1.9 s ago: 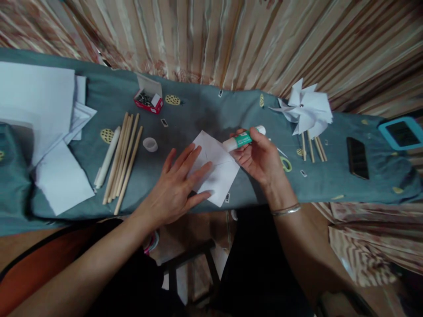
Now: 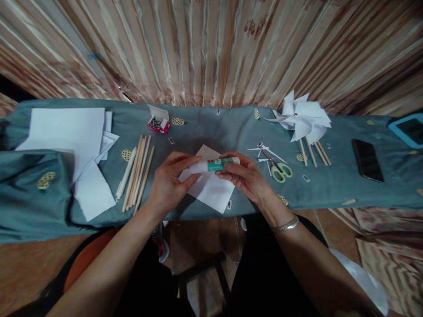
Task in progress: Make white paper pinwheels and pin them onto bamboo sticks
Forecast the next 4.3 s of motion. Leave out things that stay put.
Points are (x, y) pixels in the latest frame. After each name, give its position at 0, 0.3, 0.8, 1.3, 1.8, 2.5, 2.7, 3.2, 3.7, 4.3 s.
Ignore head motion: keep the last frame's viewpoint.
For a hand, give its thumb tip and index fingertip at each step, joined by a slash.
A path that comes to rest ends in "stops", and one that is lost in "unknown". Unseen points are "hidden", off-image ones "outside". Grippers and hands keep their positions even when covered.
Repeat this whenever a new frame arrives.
green and white glue stick: (217, 165) (210, 171) (177, 156) stops
white glue stick cap: (196, 167) (192, 175) (175, 168) (162, 163) stops
white pinwheel paper square: (211, 182) (211, 182) (211, 182) (214, 172) (212, 166) (210, 165) (211, 165) (210, 165) (209, 166) (212, 173)
left hand: (198, 173)/(202, 158) (203, 178)/(204, 165) (180, 177)/(178, 157) (209, 201)/(214, 194) (208, 194)/(212, 186) (204, 193)/(211, 187) stops
right hand: (224, 165)/(222, 158) (214, 170)/(213, 164) (231, 200)/(221, 194) (229, 207)/(220, 193) (216, 188)/(217, 192) (215, 186)/(217, 189) (217, 185)/(216, 187) (217, 186)/(209, 180) (213, 188)/(208, 186) (234, 167)/(230, 156)

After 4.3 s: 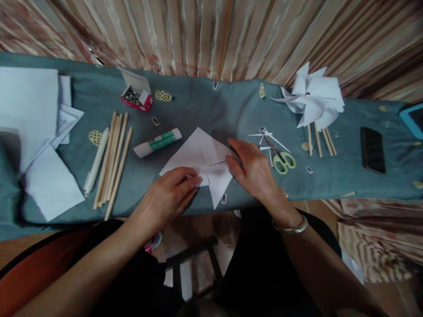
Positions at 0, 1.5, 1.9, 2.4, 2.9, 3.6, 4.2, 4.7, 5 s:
white pinwheel paper square: (203, 166) (212, 170) (211, 168) (210, 168) (209, 168) (210, 166) (210, 165) (213, 169) (218, 172)
left hand: (196, 188)/(202, 181) (212, 205)/(215, 199) (210, 206)/(213, 200) (208, 206)/(211, 202) (206, 206)/(210, 203) (207, 206)/(211, 201) (210, 206)/(215, 194) (208, 204)/(218, 195) (192, 203)/(206, 193)
right hand: (231, 156)/(227, 142) (231, 185)/(227, 185) (221, 178)/(218, 181) (218, 177)/(217, 181) (218, 177)/(217, 181) (219, 180)/(209, 181) (212, 187)/(202, 182) (232, 155)/(223, 143) (243, 159)/(235, 151)

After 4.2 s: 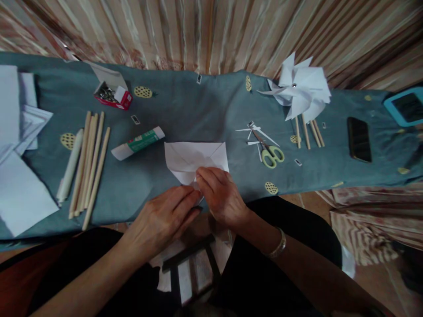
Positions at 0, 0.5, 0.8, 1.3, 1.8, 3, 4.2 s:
white pinwheel paper square: (196, 165) (200, 170) (205, 172) (201, 183) (201, 176) (195, 175) (195, 173)
left hand: (197, 208)/(201, 196) (194, 206)/(205, 196) (178, 206)/(192, 195) (160, 179)/(178, 167) (201, 210)/(208, 200) (194, 214)/(204, 201) (194, 211)/(202, 200)
right hand: (200, 188)/(190, 183) (219, 154)/(209, 141) (230, 157)/(223, 149) (231, 193)/(227, 175) (233, 191)/(229, 185) (208, 183)/(205, 187) (207, 183)/(201, 183)

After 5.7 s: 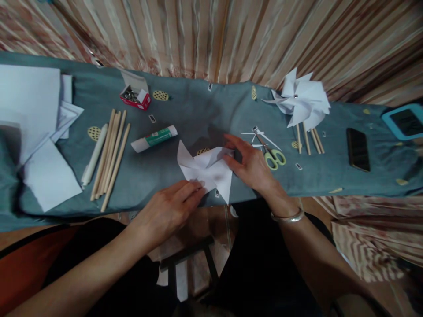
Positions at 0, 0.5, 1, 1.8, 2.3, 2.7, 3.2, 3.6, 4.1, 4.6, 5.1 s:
left hand: (194, 200)/(205, 193) (194, 183)/(199, 177) (206, 198)/(211, 192) (203, 194)/(204, 195) (203, 196)/(204, 197) (203, 196)/(210, 187) (204, 196)/(208, 190) stops
right hand: (227, 156)/(222, 136) (235, 181)/(231, 166) (228, 181)/(228, 171) (234, 184)/(230, 164) (222, 179)/(219, 180) (213, 171)/(209, 175) (212, 172)/(206, 168) (211, 172)/(208, 169) (211, 172)/(206, 171) (210, 172)/(203, 172) (214, 175)/(197, 172)

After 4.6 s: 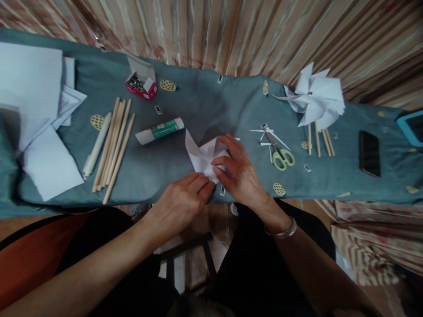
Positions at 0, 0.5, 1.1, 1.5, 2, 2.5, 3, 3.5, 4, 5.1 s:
white pinwheel paper square: (209, 159) (209, 160) (210, 160) (210, 157) (209, 156) (208, 156) (210, 155) (211, 160) (215, 153) (203, 140)
left hand: (209, 192)/(212, 188) (209, 192)/(211, 189) (209, 193)/(216, 184) (208, 190)/(214, 184) (209, 190)/(215, 184) (208, 190)/(213, 185) (209, 190)/(212, 187) (211, 191)/(217, 182) (190, 168)/(155, 119) (209, 159)/(202, 138)
right hand: (217, 168)/(209, 167) (220, 172)/(203, 168) (220, 172)/(205, 167) (223, 173)/(207, 165) (218, 173)/(201, 166) (218, 172)/(205, 166) (225, 169)/(211, 158) (224, 161)/(230, 141) (234, 149)/(238, 135) (210, 151)/(215, 128)

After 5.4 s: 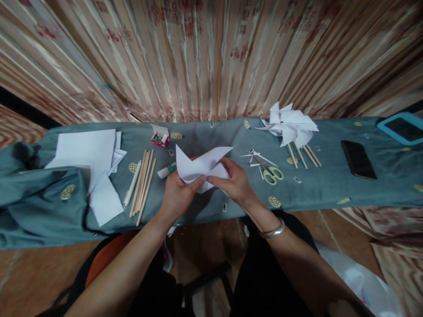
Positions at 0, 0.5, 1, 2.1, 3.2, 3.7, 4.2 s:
white pinwheel paper square: (203, 171) (201, 169) (73, 141) (27, 152) (185, 155) (202, 153) (197, 153)
left hand: (207, 176)/(203, 165) (203, 173)/(200, 165) (90, 144)/(76, 141) (45, 156)/(33, 148) (187, 160)/(181, 154) (203, 158)/(200, 154) (201, 157)/(195, 153)
right hand: (207, 179)/(211, 163) (206, 180)/(210, 159) (195, 168)/(193, 168) (155, 139)/(154, 141) (227, 185)/(222, 181) (225, 185)/(220, 186) (233, 188)/(230, 192)

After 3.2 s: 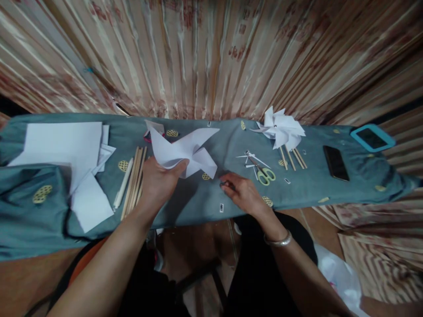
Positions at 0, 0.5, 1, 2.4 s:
white pinwheel paper square: (185, 155) (202, 154) (197, 154) (214, 178)
left hand: (187, 161)/(180, 154) (202, 159)/(199, 155) (202, 158)/(194, 153) (219, 182)/(215, 175)
right hand: (224, 186)/(219, 182) (223, 186)/(217, 186) (232, 189)/(228, 193) (224, 185)/(223, 185)

